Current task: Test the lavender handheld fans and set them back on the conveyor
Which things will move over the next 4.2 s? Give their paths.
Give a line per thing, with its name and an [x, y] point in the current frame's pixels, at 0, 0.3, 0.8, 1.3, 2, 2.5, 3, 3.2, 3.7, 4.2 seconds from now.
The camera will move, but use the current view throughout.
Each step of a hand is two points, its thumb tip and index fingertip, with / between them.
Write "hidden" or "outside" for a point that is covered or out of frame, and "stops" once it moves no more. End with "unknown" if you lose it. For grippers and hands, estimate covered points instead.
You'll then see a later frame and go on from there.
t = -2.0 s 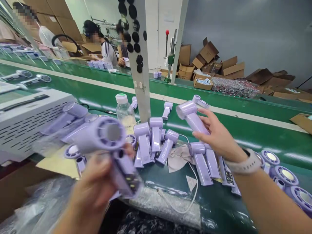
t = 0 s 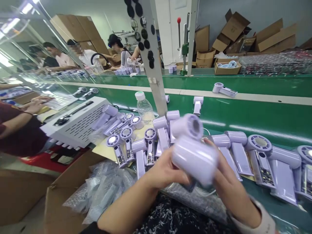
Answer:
lavender handheld fan: [194, 162] [181, 139] [200, 151] [199, 150] [202, 151] [199, 151] [207, 155] [212, 166] [212, 168] [219, 169]
lavender handheld fan: [189, 129] [223, 152] [233, 164] [233, 165] [235, 165] [239, 166] [241, 168] [242, 175] [250, 180] [251, 177]
left hand: [187, 170]/[187, 147] [186, 150]/[187, 142] [212, 172]/[207, 155] [209, 165]/[206, 151] [212, 163]/[205, 155] [208, 169]/[205, 150] [221, 175]/[204, 153] [204, 156]/[201, 154] [223, 169]/[229, 169] [220, 171]/[219, 153]
right hand: [209, 167]/[204, 147] [226, 166]/[218, 155] [234, 177]/[220, 166] [233, 175]/[220, 165] [233, 169]/[221, 166] [237, 171]/[225, 167] [254, 171]/[231, 166] [255, 174]/[234, 164] [257, 167]/[239, 175] [263, 169]/[252, 150]

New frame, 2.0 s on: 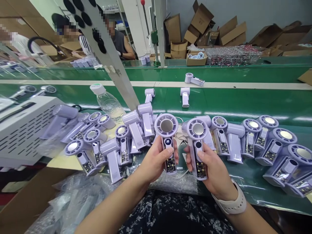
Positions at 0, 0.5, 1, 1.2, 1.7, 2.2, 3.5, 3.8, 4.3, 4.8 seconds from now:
lavender handheld fan: [167, 139] [165, 139] [172, 142] [176, 151] [178, 153] [182, 152] [152, 164] [209, 155] [302, 148] outside
lavender handheld fan: [198, 145] [200, 145] [201, 147] [202, 152] [206, 155] [209, 152] [262, 166] [230, 171] hidden hidden
lavender handheld fan: [149, 95] [149, 95] [149, 95] [149, 95] [149, 95] [149, 95] [149, 95] [149, 95] [178, 93] [175, 98]
lavender handheld fan: [185, 96] [185, 96] [185, 96] [185, 96] [185, 96] [185, 96] [185, 96] [185, 96] [185, 96] [173, 116]
left hand: [176, 148]/[173, 142] [173, 154]/[173, 137] [184, 157]/[173, 140] [169, 144]/[170, 142] [182, 151]/[192, 149] [181, 153]/[184, 138] [158, 159]/[141, 121] [226, 176]/[215, 133] [192, 92]/[187, 93] [190, 105]/[181, 101]
right hand: [196, 149]/[188, 149] [198, 150]/[191, 149] [210, 146]/[195, 146] [210, 149]/[197, 144] [212, 142]/[198, 153] [217, 143]/[210, 129] [269, 182]/[270, 121] [221, 194]/[222, 125] unknown

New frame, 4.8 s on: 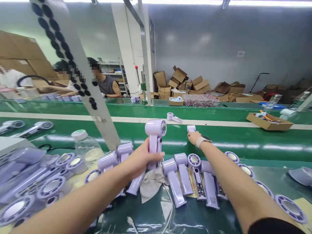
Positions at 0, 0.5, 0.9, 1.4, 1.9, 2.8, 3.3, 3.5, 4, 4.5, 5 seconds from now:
lavender handheld fan: [155, 140] [112, 204] [89, 220] outside outside [49, 231] outside outside [99, 216] outside outside
lavender handheld fan: [173, 147] [113, 194] [75, 213] [42, 225] outside [68, 212] outside outside [91, 214] outside [125, 231]
clear plastic water bottle: [87, 147] [87, 147] [87, 147] [87, 147] [116, 137] outside [89, 126] [80, 148] [87, 149] stops
off-white wiping cloth: [153, 183] [153, 183] [153, 183] [153, 183] [153, 183] [153, 183] [153, 183] [153, 183] [156, 179] [165, 194] [168, 208]
left hand: [164, 150]/[159, 144] [74, 198]/[113, 197] [52, 211]/[86, 211] unknown

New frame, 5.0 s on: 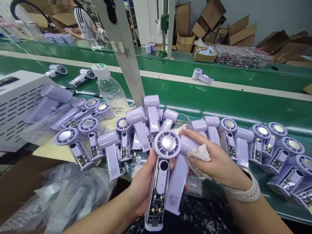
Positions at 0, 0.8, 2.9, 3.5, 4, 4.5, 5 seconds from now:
lavender handheld fan: [163, 170] [175, 184] [149, 175] [153, 150] [156, 128] [159, 130] [140, 129]
lavender handheld fan: [180, 172] [192, 195] [165, 182] [174, 147] [181, 119] [179, 121] [164, 122]
off-white wiping cloth: [199, 158] [208, 159] [169, 170] [173, 142] [192, 139] stops
white charging cable: [185, 178] [185, 178] [185, 178] [185, 178] [180, 166] [181, 166] [179, 168]
left hand: [154, 146]/[172, 171] [173, 159]/[201, 185] [133, 156]/[161, 181] unknown
right hand: [185, 155]/[179, 130] [189, 165]/[178, 129] [172, 148]/[166, 143] [169, 139]/[171, 134] [181, 167]/[176, 172] [181, 163]/[177, 177] [179, 168]/[172, 178]

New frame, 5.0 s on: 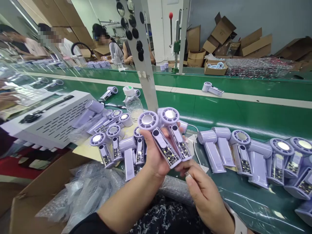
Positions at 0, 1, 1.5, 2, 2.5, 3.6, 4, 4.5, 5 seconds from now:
lavender handheld fan: [156, 135] [168, 144] [193, 148] [191, 148] [191, 148] [184, 145] [180, 145] [179, 150] [162, 158]
lavender handheld fan: [175, 130] [213, 144] [235, 154] [232, 153] [228, 156] [226, 156] [220, 153] [208, 152] [179, 155]
white charging cable: [188, 174] [198, 186] stops
left hand: [145, 129]/[169, 141] [173, 151]/[173, 136] [206, 170]/[203, 153] [204, 171]/[202, 150] [201, 163]/[198, 159] [195, 165]/[192, 149] [191, 161]/[186, 148] [175, 151]/[189, 155] [171, 175]/[169, 159]
right hand: [188, 172]/[181, 182] [204, 161]/[194, 145] [225, 168]/[218, 162] [226, 168]/[216, 155] [224, 163]/[213, 159] [223, 160]/[215, 156] [218, 156]/[212, 153] [208, 153]/[197, 153] [185, 145]/[188, 149]

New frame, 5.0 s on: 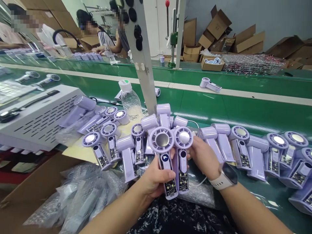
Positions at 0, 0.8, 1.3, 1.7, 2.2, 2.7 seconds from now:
lavender handheld fan: [165, 157] [184, 174] [160, 163] [195, 155] [233, 159] [261, 170]
lavender handheld fan: [183, 154] [203, 187] [181, 161] [219, 154] [266, 174] [284, 181]
off-white wiping cloth: hidden [204, 154] [196, 131] stops
left hand: [177, 176]/[172, 158] [207, 205]/[203, 185] [171, 188]/[172, 165] [195, 169]/[200, 161] [228, 158]/[241, 146] [282, 186]/[274, 166]
right hand: [187, 143]/[190, 147] [199, 147]/[192, 143] [201, 120]/[207, 106] [219, 165]/[206, 146] [288, 179]/[249, 159] [285, 165]/[271, 177]

